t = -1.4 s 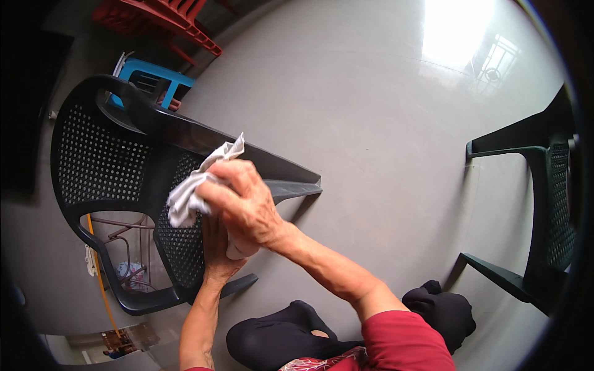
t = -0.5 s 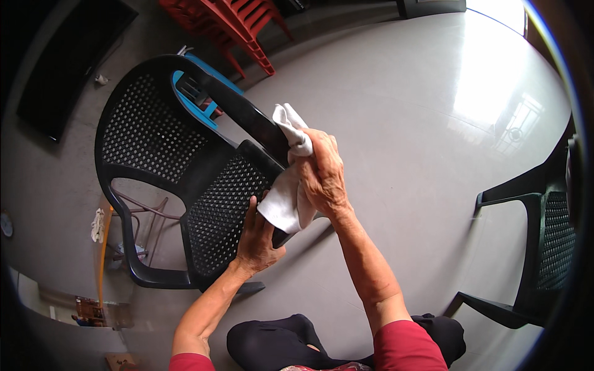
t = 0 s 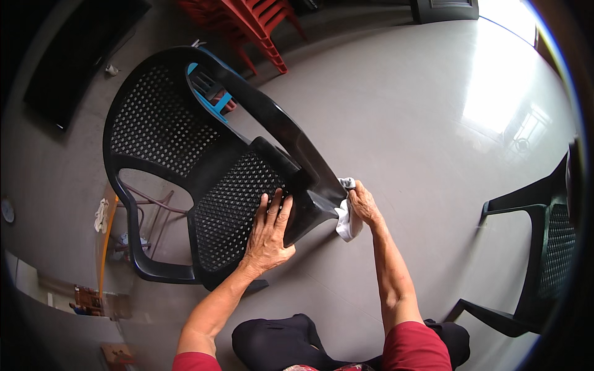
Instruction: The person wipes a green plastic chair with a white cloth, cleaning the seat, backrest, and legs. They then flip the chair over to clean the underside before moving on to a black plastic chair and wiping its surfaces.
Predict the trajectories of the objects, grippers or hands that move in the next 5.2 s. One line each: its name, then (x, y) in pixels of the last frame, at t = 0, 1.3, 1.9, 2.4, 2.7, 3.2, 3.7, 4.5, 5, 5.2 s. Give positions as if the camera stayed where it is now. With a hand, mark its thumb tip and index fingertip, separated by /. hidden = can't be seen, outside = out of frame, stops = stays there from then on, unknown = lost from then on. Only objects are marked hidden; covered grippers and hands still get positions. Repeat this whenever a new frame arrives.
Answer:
black plastic armchair: (215, 172) (213, 180) (213, 171) (211, 161) (230, 144) (241, 142) (235, 149) (226, 142) (229, 139) (231, 138)
white cloth: (347, 211) (297, 197) (238, 238) (246, 213) (298, 235) (332, 260) (306, 219) (310, 212) (314, 245) (336, 236)
left hand: (288, 242)/(289, 196) (181, 287)/(165, 277) (212, 273)/(208, 254) (209, 235)/(213, 223) (203, 183)/(225, 188) (197, 161)/(220, 174) (200, 176)/(222, 184) (212, 179)/(231, 185) (228, 182)/(247, 192) (283, 187)/(284, 202)
right hand: (350, 190)/(349, 187) (304, 197)/(296, 187) (247, 261)/(240, 246) (253, 242)/(247, 225) (298, 252)/(290, 239) (335, 262)/(338, 253) (315, 194)/(309, 189) (305, 226)/(311, 198) (307, 249)/(312, 240) (327, 248)/(337, 232)

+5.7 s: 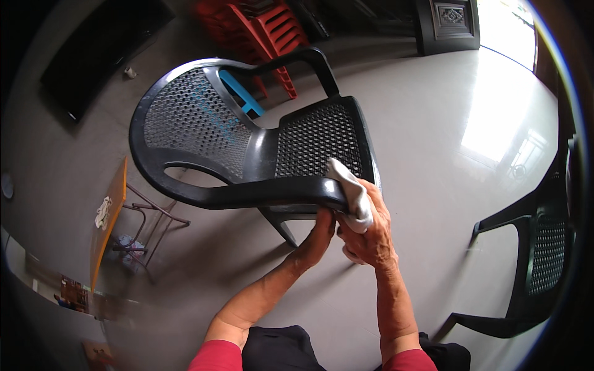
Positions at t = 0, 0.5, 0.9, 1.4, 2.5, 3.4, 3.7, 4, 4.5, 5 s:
black plastic armchair: (267, 156) (251, 157) (245, 148) (238, 158) (227, 158) (237, 163) (235, 166) (236, 162) (240, 162) (241, 157)
white cloth: (353, 199) (340, 189) (245, 189) (286, 194) (231, 207) (276, 203) (294, 241) (274, 220) (276, 215) (347, 167)
left hand: (323, 202)/(345, 192) (152, 174)/(176, 168) (164, 172)/(193, 170) (162, 174)/(175, 170) (192, 227)/(225, 203) (274, 195)/(273, 189) (296, 224)/(292, 223) (293, 203)/(296, 194) (331, 196)/(328, 188) (334, 186)/(332, 164)
right hand: (337, 219)/(345, 185) (336, 208)/(347, 175) (222, 209)/(219, 178) (297, 207)/(283, 173) (226, 246)/(203, 223) (283, 201)/(275, 169) (281, 201)/(269, 169) (291, 202)/(272, 168) (288, 206)/(271, 168) (284, 207)/(266, 172)

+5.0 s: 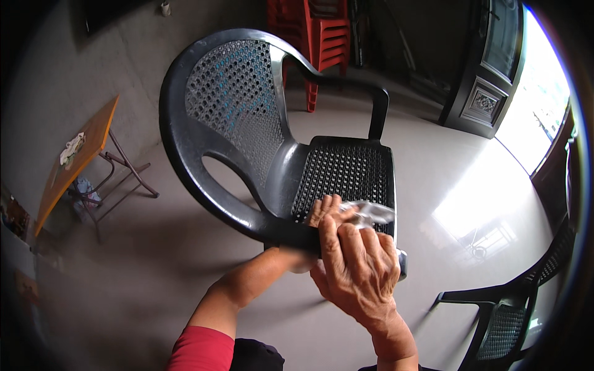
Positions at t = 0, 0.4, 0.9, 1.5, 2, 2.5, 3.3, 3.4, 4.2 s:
black plastic armchair: (290, 176) (296, 154) (296, 172) (287, 152) (282, 181) (279, 176) (280, 184) (282, 182) (282, 173)
white cloth: (364, 214) (311, 177) (377, 228) (296, 168) (278, 244) (244, 244) (185, 142) (184, 141) (198, 36)
left hand: (345, 228)/(349, 205) (306, 174)/(308, 161) (372, 250)/(382, 232) (301, 182)/(285, 163) (339, 258)/(346, 229) (222, 229)/(221, 218) (196, 76)/(215, 68) (198, 74)/(215, 68) (196, 35)/(236, 38)
right hand: (329, 255)/(333, 216) (330, 239)/(332, 221) (325, 241)/(329, 221) (329, 249)/(333, 220) (330, 241)/(332, 219) (325, 243)/(327, 220) (359, 258)/(365, 237) (364, 261)/(370, 239) (384, 283)/(399, 255)

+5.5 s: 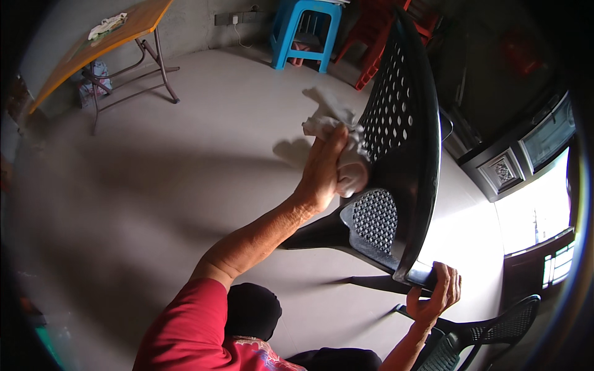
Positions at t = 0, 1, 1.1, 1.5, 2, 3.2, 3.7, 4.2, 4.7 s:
black plastic armchair: (385, 185) (393, 190) (380, 180) (382, 184) (377, 184) (337, 149) (313, 134) (298, 121) (326, 120)
white cloth: (342, 144) (293, 235) (281, 227) (311, 208) (275, 239) (294, 181) (291, 180) (247, 202) (220, 255)
left hand: (343, 135)/(351, 147) (298, 228)/(299, 233) (294, 222)/(293, 230) (317, 192)/(312, 207) (292, 226)/(285, 230) (294, 178)/(292, 176) (290, 183)/(285, 168) (252, 200)/(256, 199) (219, 283)/(253, 266)
right hand: (419, 286)/(438, 263) (419, 282)/(436, 262) (416, 280)/(434, 261) (417, 284)/(436, 264) (412, 281)/(433, 265) (377, 237)/(391, 202) (363, 222)/(367, 176) (309, 230)/(321, 189) (231, 300)/(189, 281)

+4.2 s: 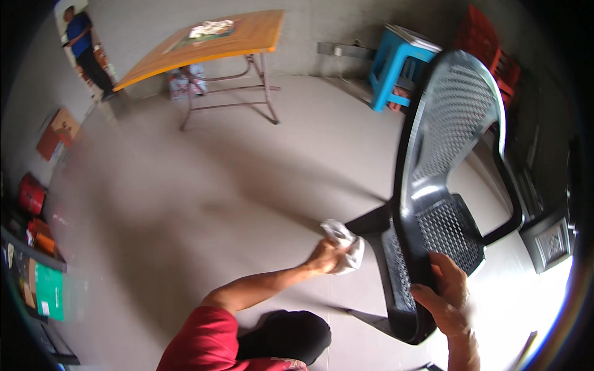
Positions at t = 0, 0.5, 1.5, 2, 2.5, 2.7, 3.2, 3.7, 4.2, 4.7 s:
black plastic armchair: (429, 202) (452, 211) (466, 203) (445, 189) (436, 198) (437, 201) (436, 199) (438, 199) (460, 198) (462, 205)
white cloth: (345, 246) (345, 298) (466, 245) (408, 226) hidden hidden hidden (434, 250) (455, 219) (426, 197)
left hand: (350, 245)/(354, 245) (337, 319)/(357, 308) (418, 276)/(411, 273) (426, 279)/(424, 272) (435, 279)/(427, 275) (436, 279)/(427, 275) (435, 277)/(428, 271) (434, 279)/(430, 272) (422, 281)/(416, 276) (416, 283)/(407, 275)
right hand: (412, 290)/(424, 257) (340, 334)/(331, 319) (452, 245)/(456, 234) (394, 261)/(388, 240) (398, 264)/(404, 249) (400, 260)/(406, 245) (424, 258)/(435, 236) (421, 272)/(430, 252) (442, 225)/(452, 209) (411, 211)/(419, 187)

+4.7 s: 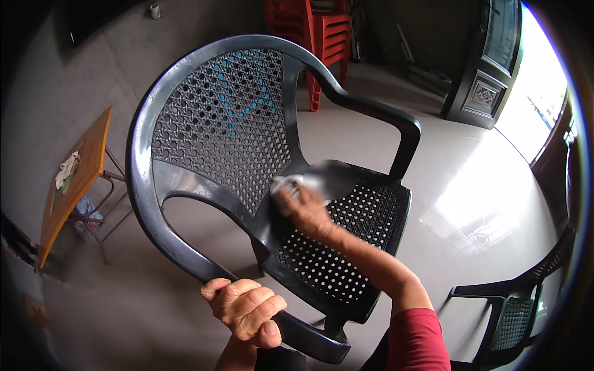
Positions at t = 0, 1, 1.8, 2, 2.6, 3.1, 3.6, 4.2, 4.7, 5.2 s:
black plastic armchair: (274, 209) (279, 219) (251, 222) (242, 205) (250, 147) (261, 171) (291, 179) (290, 191) (273, 167) (279, 173)
white cloth: (295, 187) (358, 258) (201, 67) (287, 95) (145, 108) (283, 37) (379, 99) (417, 130) (420, 179) (418, 217)
left hand: (275, 320)/(279, 306) (276, 304)/(280, 297) (161, 157)/(160, 138) (164, 165)/(161, 143) (147, 165)/(155, 146) (163, 173)/(164, 148) (150, 171)/(150, 145) (243, 289)/(224, 272) (168, 196)/(163, 188) (232, 211)/(215, 186)
right hand: (293, 210)/(279, 186) (352, 287)/(340, 274) (205, 104)/(194, 61) (274, 121)/(292, 90) (161, 151)/(128, 112) (276, 48)/(281, 29) (379, 116)/(382, 100) (408, 138)/(409, 118) (406, 189)/(419, 162) (420, 233)/(404, 205)

